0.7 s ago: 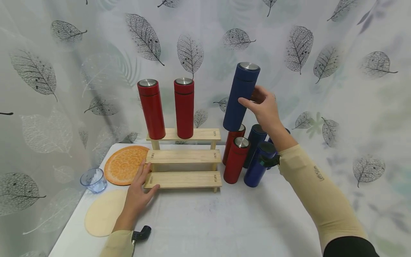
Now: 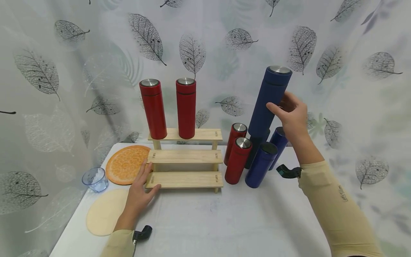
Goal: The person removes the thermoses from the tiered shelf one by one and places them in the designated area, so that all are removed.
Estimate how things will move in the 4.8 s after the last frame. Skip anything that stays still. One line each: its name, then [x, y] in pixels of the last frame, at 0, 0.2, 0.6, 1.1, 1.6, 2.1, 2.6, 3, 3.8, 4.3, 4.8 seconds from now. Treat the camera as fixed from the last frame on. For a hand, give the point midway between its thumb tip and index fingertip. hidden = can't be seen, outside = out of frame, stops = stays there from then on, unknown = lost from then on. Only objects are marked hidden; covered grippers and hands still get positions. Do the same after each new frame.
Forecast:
blue thermos with silver cap: [268, 102] [277, 103] [292, 106] [303, 117] [299, 135] [292, 152] [288, 163] [284, 166] stops
right hand: [273, 96] [282, 98] [298, 100] [310, 112] [309, 131] [299, 148] [294, 158] [290, 163] [290, 165] [289, 169] [302, 163]

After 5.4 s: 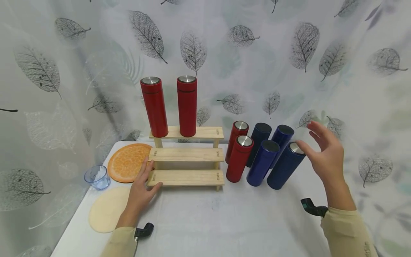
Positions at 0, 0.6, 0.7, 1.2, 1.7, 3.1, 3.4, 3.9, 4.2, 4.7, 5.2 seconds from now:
red thermos with silver cap: [187, 106] [187, 106] [187, 106] [187, 106] [187, 106] [187, 107] [188, 107] [192, 108] [197, 108] [206, 113] [215, 119]
right hand: [306, 132] [261, 115] [255, 114] [231, 107] [210, 101] [189, 102] [189, 102] [194, 103] [200, 104] [209, 108] [219, 115]

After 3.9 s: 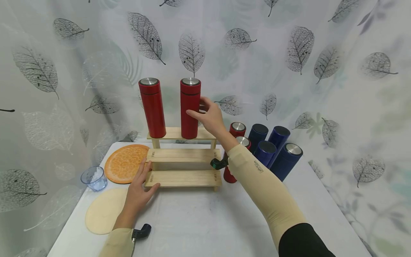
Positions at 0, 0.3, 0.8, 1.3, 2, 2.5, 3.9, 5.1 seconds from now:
red thermos with silver cap: [189, 109] [195, 109] [204, 114] [214, 119] [226, 129] [235, 139] [244, 167] [241, 176]
right hand: [192, 104] [198, 105] [207, 109] [217, 116] [229, 129] [239, 139] [248, 166] [243, 176]

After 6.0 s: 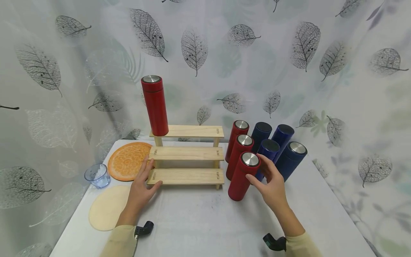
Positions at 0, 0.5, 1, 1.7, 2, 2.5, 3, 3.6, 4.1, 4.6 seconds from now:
right hand: [254, 164] [257, 143] [235, 128] [198, 124] [184, 117] [169, 108] [166, 105] [160, 107] [159, 107] [162, 104]

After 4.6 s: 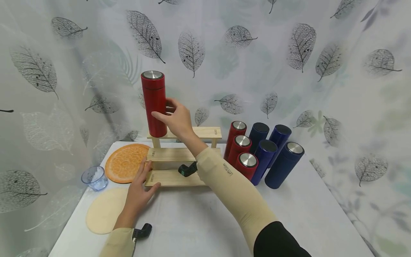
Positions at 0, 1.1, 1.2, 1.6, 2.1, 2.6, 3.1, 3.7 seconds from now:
red thermos with silver cap: [155, 104] [193, 107] [197, 108] [217, 108] [247, 114] [273, 121] [289, 132] [284, 156]
right hand: [159, 105] [196, 110] [200, 111] [219, 114] [249, 120] [275, 127] [291, 138] [287, 162]

